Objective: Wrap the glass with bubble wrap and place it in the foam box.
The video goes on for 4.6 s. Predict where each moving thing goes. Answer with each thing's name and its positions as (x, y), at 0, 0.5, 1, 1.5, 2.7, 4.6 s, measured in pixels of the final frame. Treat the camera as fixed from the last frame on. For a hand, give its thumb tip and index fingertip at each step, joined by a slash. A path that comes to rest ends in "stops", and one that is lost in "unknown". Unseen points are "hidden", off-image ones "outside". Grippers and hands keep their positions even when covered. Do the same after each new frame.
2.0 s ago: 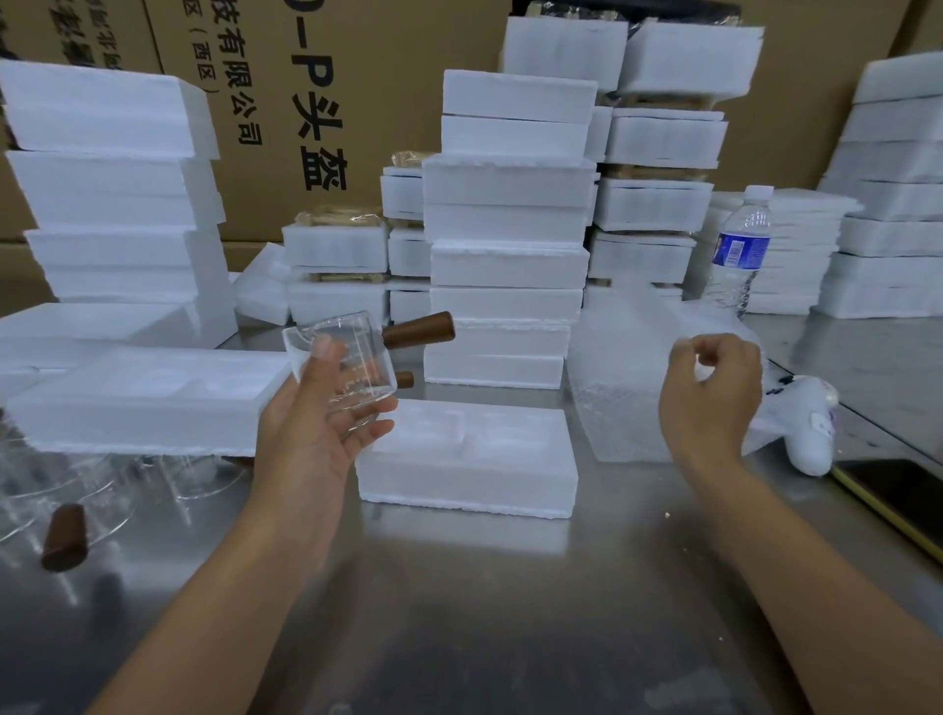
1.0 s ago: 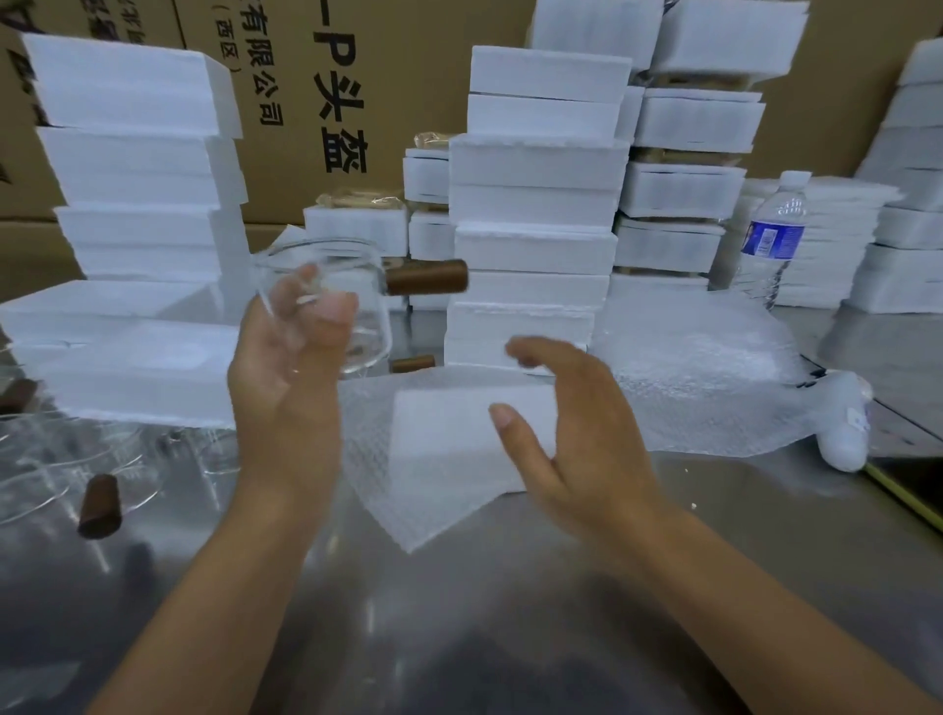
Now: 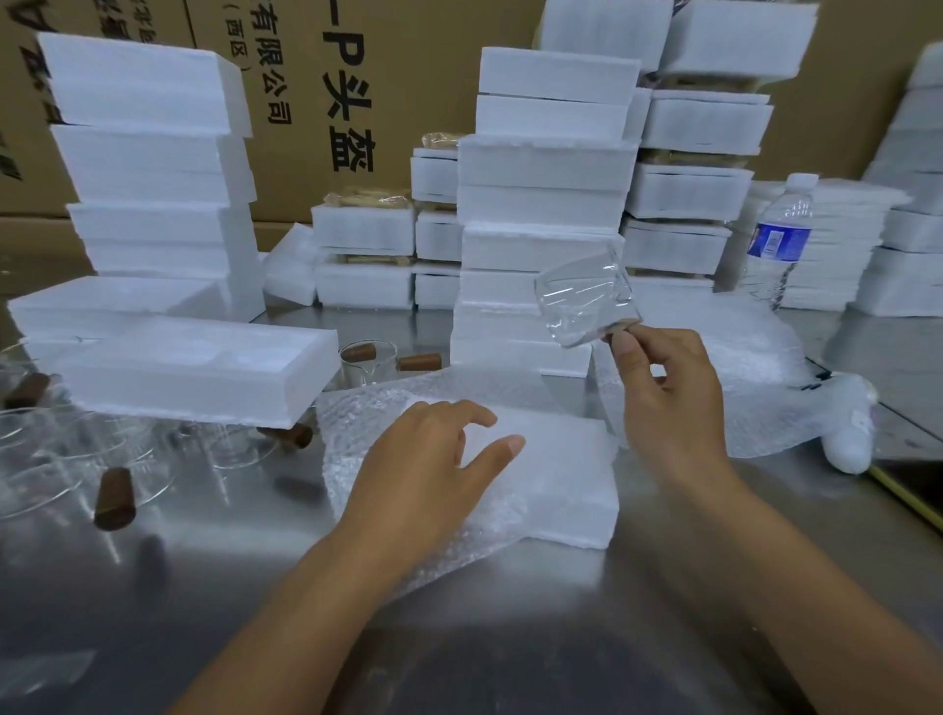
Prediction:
glass cup with wooden handle: (586, 299) (611, 293) (615, 290) (562, 347) (511, 337) (497, 417)
bubble wrap sheet: (435, 472) (446, 470) (473, 391) (461, 405) (470, 485) (423, 423)
left hand: (519, 435)/(504, 413) (528, 455)/(499, 481) (460, 372)/(461, 383) (429, 341)/(429, 352) (511, 397)/(492, 391) (512, 388)/(522, 382)
right hand: (617, 332)/(602, 326) (636, 326)/(614, 320) (627, 326)/(605, 323) (599, 358)/(584, 352) (543, 367)/(524, 372) (522, 402)/(531, 428)

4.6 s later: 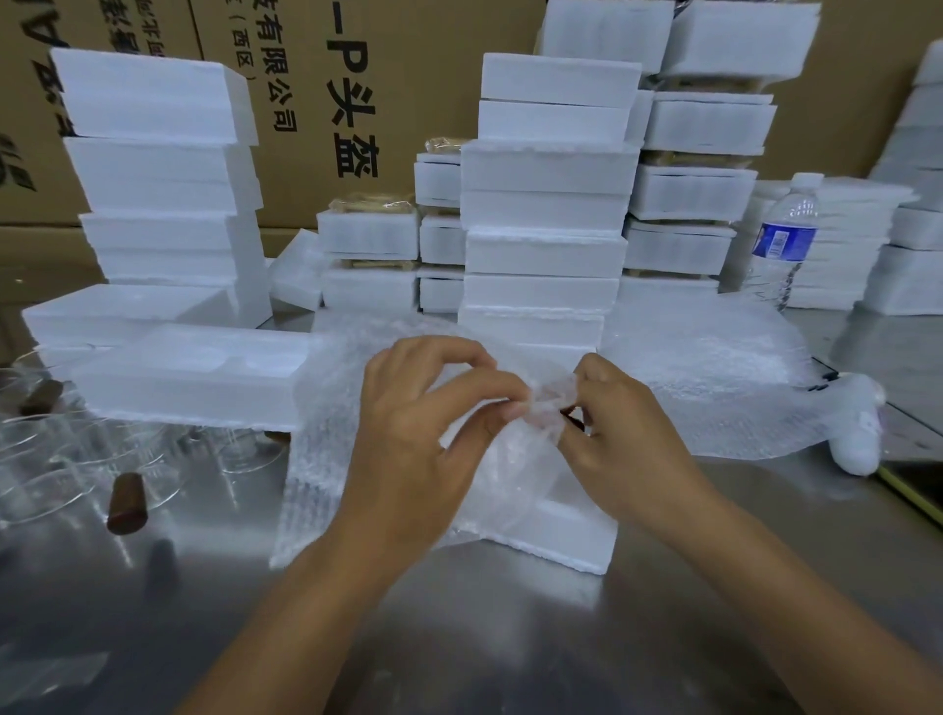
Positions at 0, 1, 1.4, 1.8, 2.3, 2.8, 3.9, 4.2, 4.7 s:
glass cup with wooden handle: (501, 420) (492, 376) (483, 390) (464, 401) (391, 351) (424, 363) (451, 372) (474, 396) (494, 407)
bubble wrap sheet: (427, 427) (514, 407) (538, 412) (564, 423) (481, 312) (513, 295) (496, 305) (513, 337) (505, 362)
left hand: (515, 392)/(525, 386) (445, 359)/(437, 343) (477, 376)/(472, 346) (487, 377)/(467, 361) (385, 331)/(424, 326) (438, 355)/(452, 321) (510, 374)/(437, 316) (540, 416)/(482, 375) (557, 437)/(495, 310)

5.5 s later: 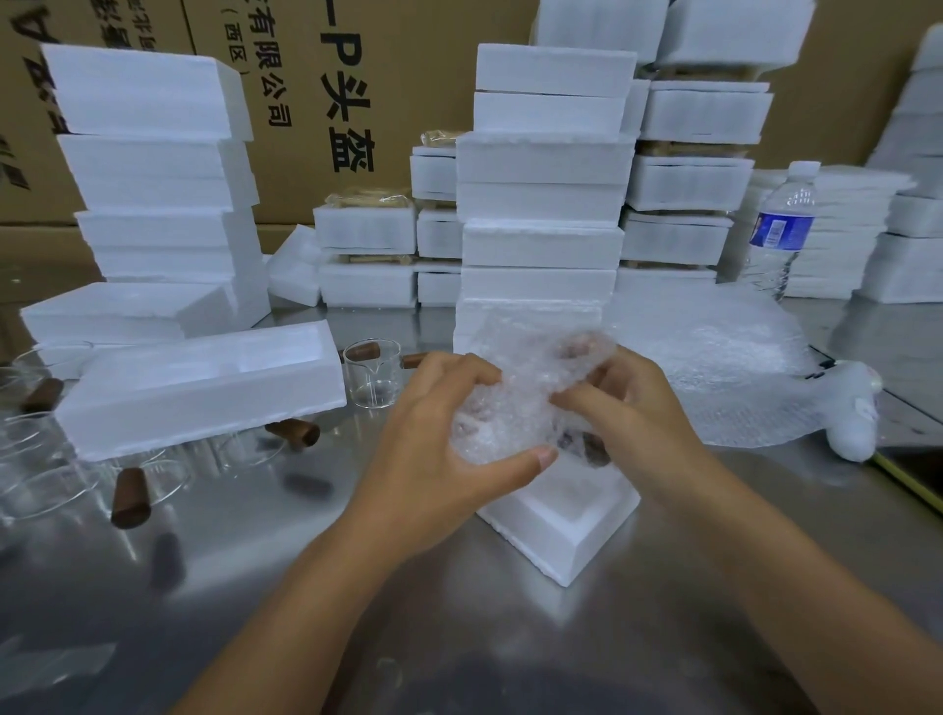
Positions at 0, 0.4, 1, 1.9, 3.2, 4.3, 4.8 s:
glass cup with wooden handle: (504, 417) (511, 418) (502, 421) (491, 399) (487, 416) stops
bubble wrap sheet: (523, 395) (520, 406) (505, 421) (502, 399) (495, 416) stops
white foam box base: (557, 516) (557, 516) (557, 516) (557, 516) (557, 516) (557, 516) (521, 468)
white foam box lid: (202, 388) (202, 388) (202, 388) (202, 388) (202, 388) (202, 388) (221, 366)
left hand: (558, 454)/(518, 394) (566, 469)/(526, 348) (548, 463)/(517, 365) (509, 413)/(413, 312) (502, 425)/(461, 369) (365, 383)/(328, 314) (344, 370)/(339, 333)
right hand: (529, 382)/(525, 361) (523, 372)/(513, 397) (504, 401)/(496, 413) (544, 372)/(557, 378) (530, 410)/(548, 407) (593, 382)/(610, 356) (593, 399)/(605, 389)

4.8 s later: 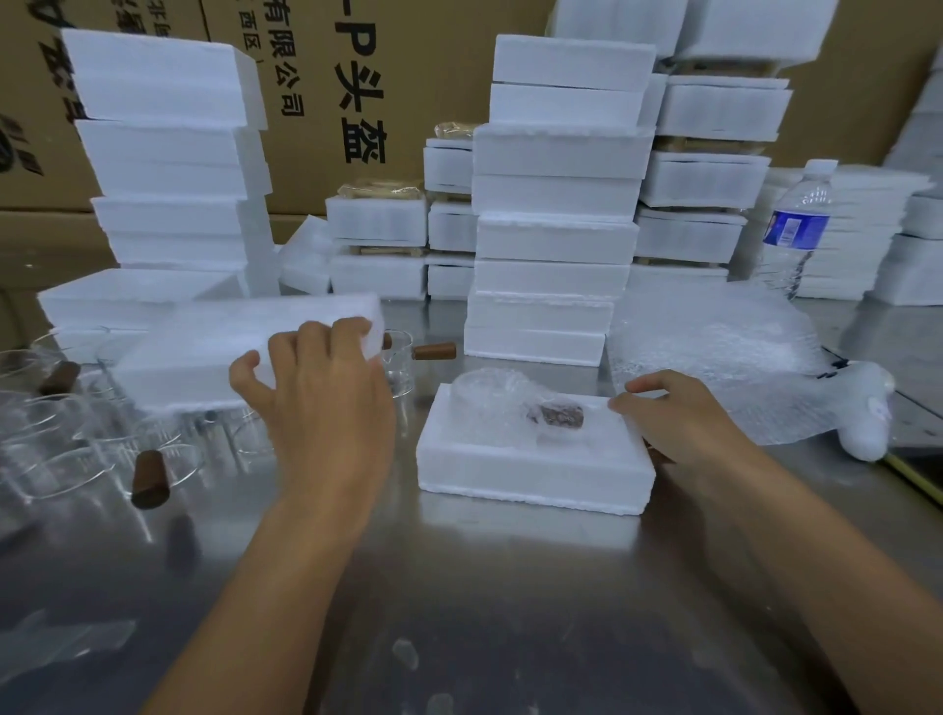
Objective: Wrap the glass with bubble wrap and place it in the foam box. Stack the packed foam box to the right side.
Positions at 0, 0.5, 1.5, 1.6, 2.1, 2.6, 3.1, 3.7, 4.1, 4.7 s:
white foam box base: (533, 460) (540, 467) (540, 467) (540, 467) (540, 473) (533, 471) (528, 445) (529, 447) (546, 414) (667, 15)
white foam box lid: (243, 351) (464, 230) (541, 387) (539, 385) (539, 395) (533, 393) (521, 370) (523, 372) (553, 338) outside
left hand: (360, 359)/(355, 322) (312, 260)/(302, 209) (456, 358)/(449, 340) (455, 356)/(457, 345) (449, 370)/(464, 369) (450, 376)/(453, 381) (432, 368)/(442, 380) (436, 362)/(441, 371) (413, 326)/(454, 325) (485, 414)/(489, 393)
right hand: (604, 394)/(616, 384) (634, 296)/(625, 286) (598, 364)/(583, 379) (595, 362)/(581, 380) (597, 371)/(579, 397) (591, 370)/(579, 401) (623, 332)/(565, 377) (610, 355)/(568, 377) (647, 323)/(613, 338) outside

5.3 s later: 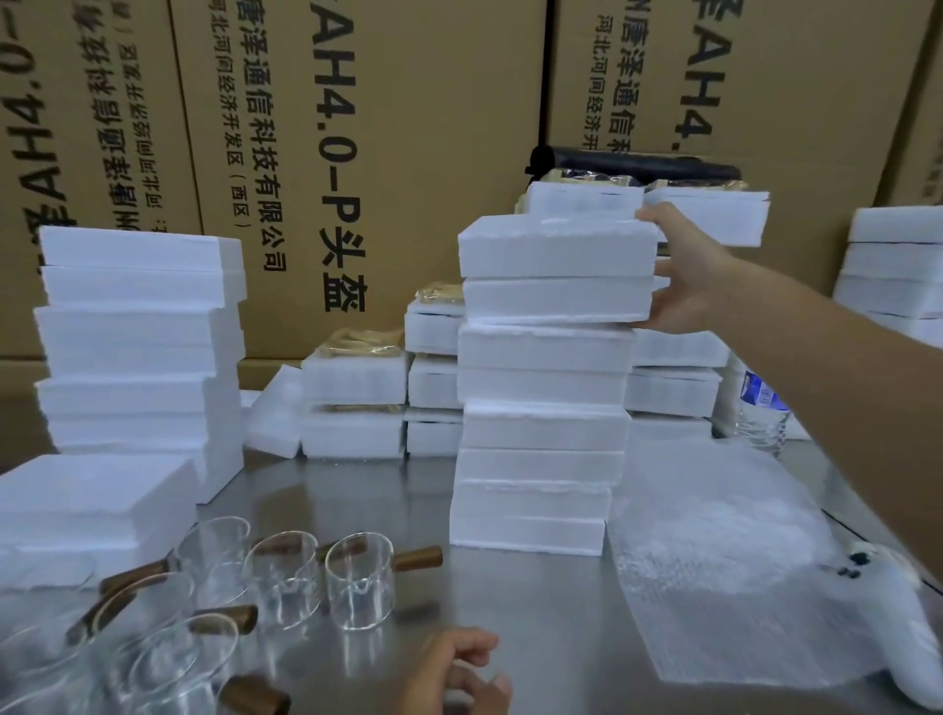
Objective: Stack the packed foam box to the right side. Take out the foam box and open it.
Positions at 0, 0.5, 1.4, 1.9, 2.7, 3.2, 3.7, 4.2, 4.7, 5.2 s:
white foam box base: (91, 548) (91, 548) (91, 548) hidden hidden hidden hidden (527, 690) outside outside
white foam box lid: (91, 494) (91, 494) (91, 494) hidden hidden hidden hidden (545, 576) (530, 670) (502, 619)
right hand: (621, 222)/(613, 248) (635, 220)/(621, 273) unknown

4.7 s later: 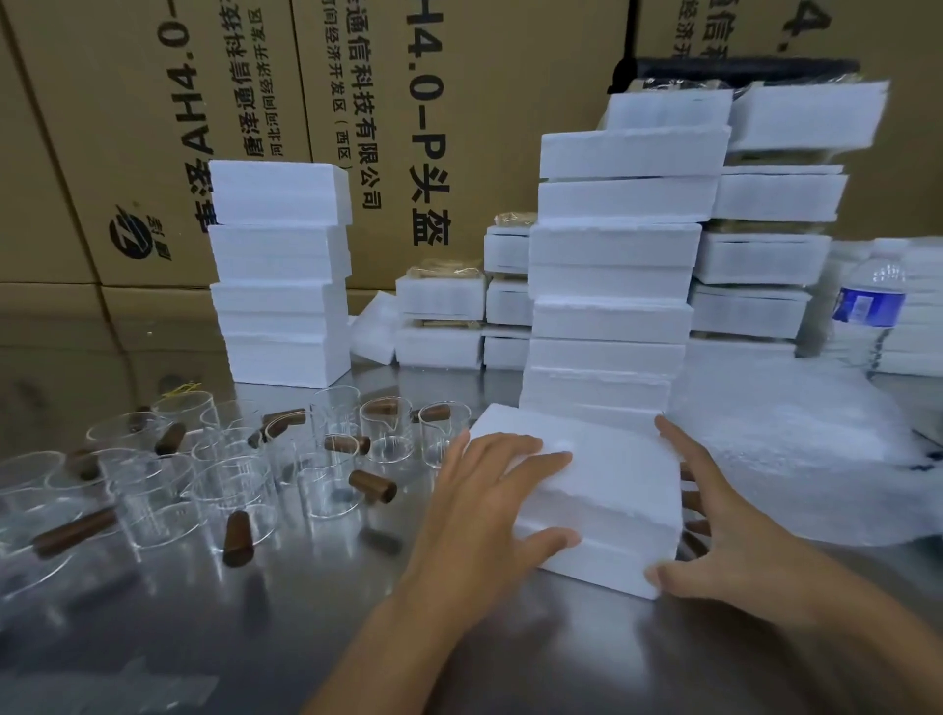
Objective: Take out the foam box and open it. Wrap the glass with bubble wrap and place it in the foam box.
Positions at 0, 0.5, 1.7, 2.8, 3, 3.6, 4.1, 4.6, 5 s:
white foam box base: (589, 557) (576, 532) (547, 516) (551, 518) (565, 521) stops
white foam box lid: (578, 475) (555, 425) (289, 430) stops
glass cup with wooden handle: (443, 433) (443, 433) (443, 433) (455, 431) (486, 400) (508, 440) (479, 421) (444, 394) (429, 389)
bubble wrap sheet: (825, 498) (825, 498) (825, 498) (825, 498) (825, 498) (825, 498) (815, 484) (688, 358) (587, 499)
left hand: (577, 532)/(567, 451) (546, 471)/(514, 413) (269, 413)/(229, 474) (575, 535)/(558, 498) (555, 481)/(534, 436) (490, 412)/(522, 408) (457, 398)/(497, 405) (415, 371)/(465, 373) (388, 366)/(448, 365)
right hand: (643, 578)/(659, 412) (639, 576)/(668, 407) (622, 588)/(648, 421) (502, 422)/(501, 429) (536, 393)/(531, 408) (604, 429)/(584, 441) (743, 481)/(742, 487) (677, 392)/(666, 408) (503, 535)/(512, 526)

